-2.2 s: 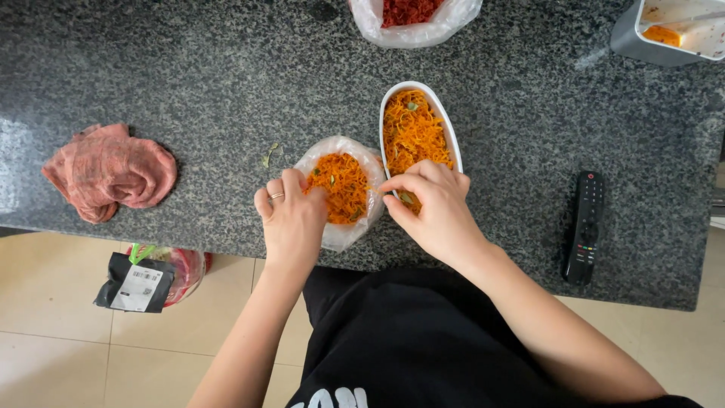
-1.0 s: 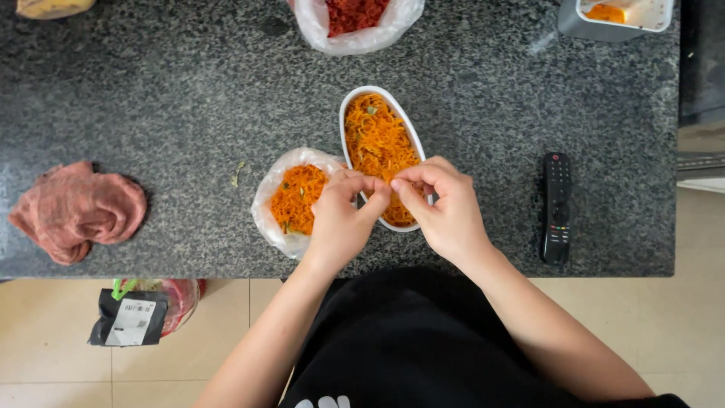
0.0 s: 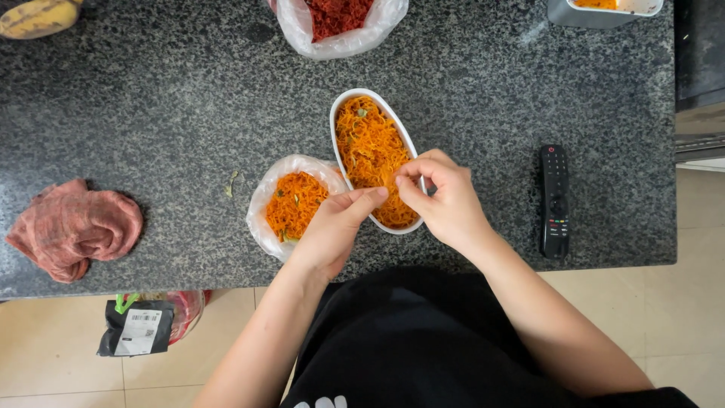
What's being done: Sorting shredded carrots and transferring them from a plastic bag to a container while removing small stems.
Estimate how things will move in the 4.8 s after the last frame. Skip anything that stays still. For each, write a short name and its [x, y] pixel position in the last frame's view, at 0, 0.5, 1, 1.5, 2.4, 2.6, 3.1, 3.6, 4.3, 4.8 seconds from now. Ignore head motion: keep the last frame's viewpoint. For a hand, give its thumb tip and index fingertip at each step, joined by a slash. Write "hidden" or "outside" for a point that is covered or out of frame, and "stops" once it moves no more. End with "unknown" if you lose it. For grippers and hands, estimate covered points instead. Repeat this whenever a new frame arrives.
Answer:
small clump of carrot shreds: [392, 186] [386, 184] [389, 187] [391, 188] [400, 178] [407, 175] [389, 188] [385, 188] [392, 187] [392, 196]
left hand: [379, 193]/[391, 193] [372, 192]/[385, 192] [382, 194]/[377, 192] [384, 201]/[378, 197] [359, 187]/[356, 187] [332, 199]/[324, 197] [377, 203]/[373, 197] [375, 190]/[372, 188] [387, 200]/[383, 194] [385, 204]/[376, 196]
right hand: [399, 182]/[400, 177] [398, 180]/[395, 177] [398, 189]/[399, 189] [400, 187]/[400, 182] [406, 185]/[406, 183] [414, 179]/[411, 176] [404, 187]/[398, 184] [400, 190]/[394, 185] [401, 192]/[399, 188] [397, 199]/[401, 190]

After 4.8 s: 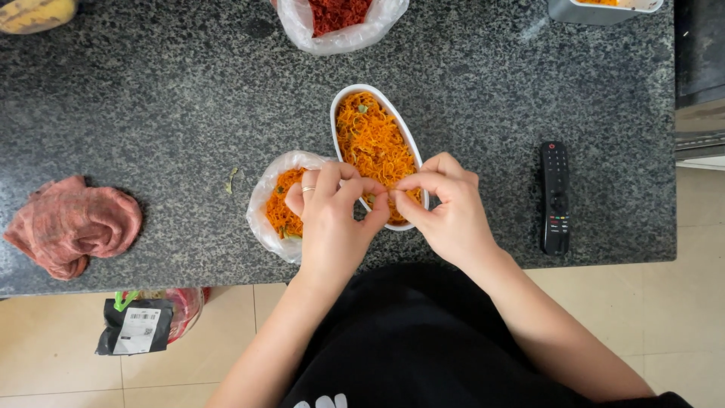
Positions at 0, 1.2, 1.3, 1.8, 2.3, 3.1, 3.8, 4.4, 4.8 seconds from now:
white oval container of shredded carrots: [378, 156] [378, 156] [378, 156] [376, 156] [392, 152] [385, 157] [393, 150] [396, 154] [387, 160]
small clump of carrot shreds: [391, 194] [403, 174] [401, 176] hidden hidden hidden hidden hidden hidden
left hand: [384, 201]/[375, 193] [379, 199]/[374, 195] [381, 198]/[379, 191] [362, 207]/[356, 194] [356, 221]/[349, 215] [371, 194]/[363, 188] [353, 206]/[344, 201] [371, 219]/[365, 215] [376, 208]/[381, 211]
right hand: [396, 197]/[400, 187] [411, 178]/[415, 172] [408, 178]/[416, 174] [420, 191]/[407, 177] [436, 181]/[432, 159] [427, 195]/[437, 154] [436, 181]/[450, 153] [435, 191]/[439, 160] [413, 196]/[418, 181]

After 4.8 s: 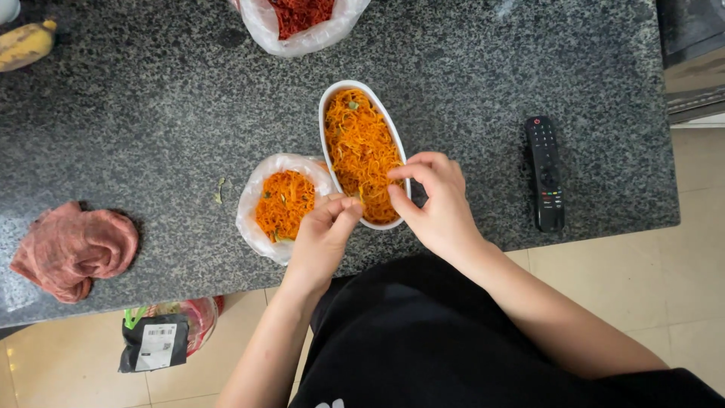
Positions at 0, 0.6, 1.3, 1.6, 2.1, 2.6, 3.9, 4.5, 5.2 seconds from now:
small orange carrot strip: [360, 196] [365, 195] [380, 186] hidden hidden hidden hidden hidden hidden
orange carrot piece: hidden hidden hidden hidden hidden [338, 196] [351, 200] [368, 206] [364, 206]
left hand: [358, 207]/[365, 209] [358, 207]/[371, 207] [364, 210]/[366, 210] [302, 224]/[296, 218] [295, 208]/[288, 206] [331, 211]/[339, 210] [350, 210]/[344, 206] [360, 215]/[351, 209] [363, 219]/[356, 211]
right hand: [393, 191]/[396, 175] [373, 197]/[367, 196] [383, 193]/[387, 191] [391, 194]/[386, 180] [376, 201]/[377, 193] [357, 203]/[357, 200] [362, 207]/[362, 200] [384, 190]/[388, 189] [371, 208]/[374, 203]

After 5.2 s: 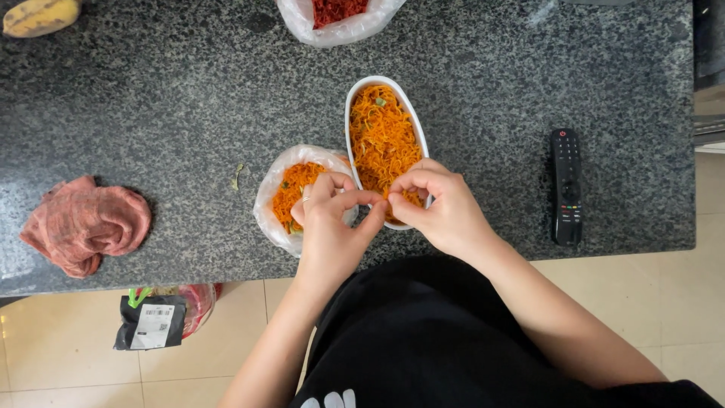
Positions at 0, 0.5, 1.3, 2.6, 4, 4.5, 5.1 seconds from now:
orange carrot piece: [386, 198] [385, 198] [382, 194] [383, 196] [385, 193] [414, 178] hidden
left hand: [385, 211]/[378, 203] [385, 210]/[375, 200] [378, 198]/[373, 193] [380, 201]/[374, 198] [383, 202]/[383, 203] [384, 203]/[383, 205] [393, 207]/[380, 202]
right hand: [393, 201]/[396, 196] [391, 203]/[394, 201] [391, 203]/[390, 196] [392, 205]/[393, 197] [397, 192]/[389, 197] [418, 169]/[412, 170] [411, 190]/[419, 184]

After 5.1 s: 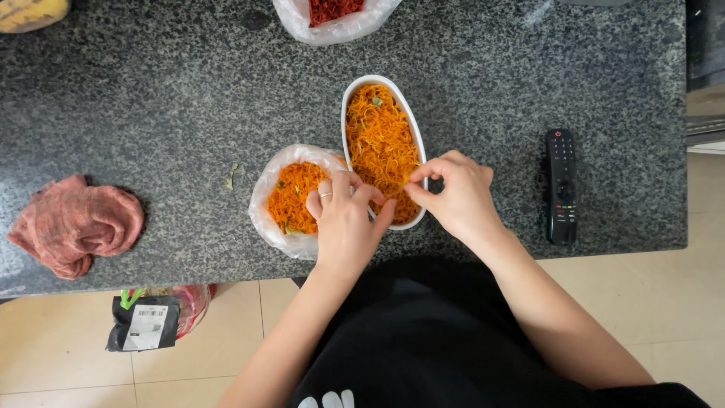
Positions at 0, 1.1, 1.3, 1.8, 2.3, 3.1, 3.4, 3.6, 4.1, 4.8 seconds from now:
thin orange carrot sliver: hidden hidden hidden hidden [367, 194] [403, 170] [424, 158] [418, 163] [397, 188] hidden
left hand: [390, 207]/[378, 202] [301, 214]/[295, 211] [304, 225]/[301, 219] [311, 216]/[306, 208] [357, 201]/[354, 198] [392, 185]/[388, 184] [383, 184]/[378, 180] [391, 183]/[381, 184] [383, 195]/[377, 192] [343, 241]/[350, 222]
right hand: [408, 189]/[416, 184] [418, 184]/[420, 177] [419, 183]/[421, 177] [412, 188]/[414, 182] [376, 202]/[378, 196] [416, 171]/[416, 170] [435, 157]/[432, 158] [429, 163]/[426, 163] [407, 192]/[408, 187] [396, 202]/[395, 191]

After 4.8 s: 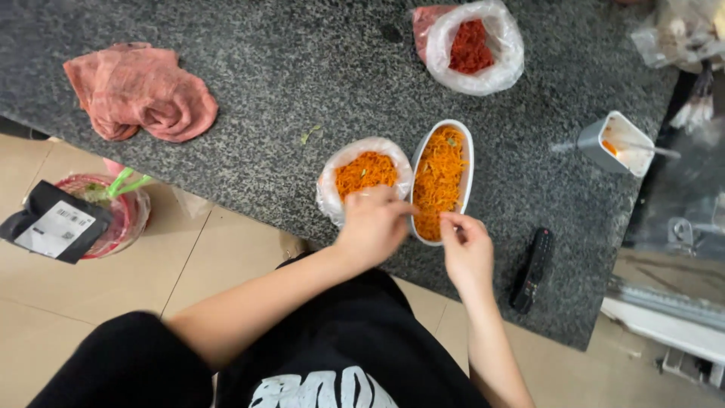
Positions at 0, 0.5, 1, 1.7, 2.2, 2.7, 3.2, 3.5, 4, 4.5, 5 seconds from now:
green stem piece: hidden hidden [340, 200] [361, 198] [421, 199] [430, 184] [426, 188] [422, 184] [438, 186] [457, 179] [478, 172]
left hand: [398, 227]/[413, 216] [340, 232]/[339, 217] [341, 217]/[326, 223] [336, 216]/[333, 208] [407, 208]/[400, 200] [411, 188]/[407, 188] [413, 193]/[411, 192] [407, 191]/[403, 191] [410, 192]/[404, 193] [454, 200]/[452, 179] [434, 200]/[437, 193]
right hand: [444, 223]/[447, 215] [381, 230]/[371, 221] [360, 212]/[361, 205] [370, 213]/[377, 208] [434, 207]/[437, 201] [456, 188]/[446, 181] [446, 191]/[451, 192] [450, 191]/[448, 177] [466, 183]/[467, 182] [468, 187]/[465, 188] [504, 166]/[501, 169]

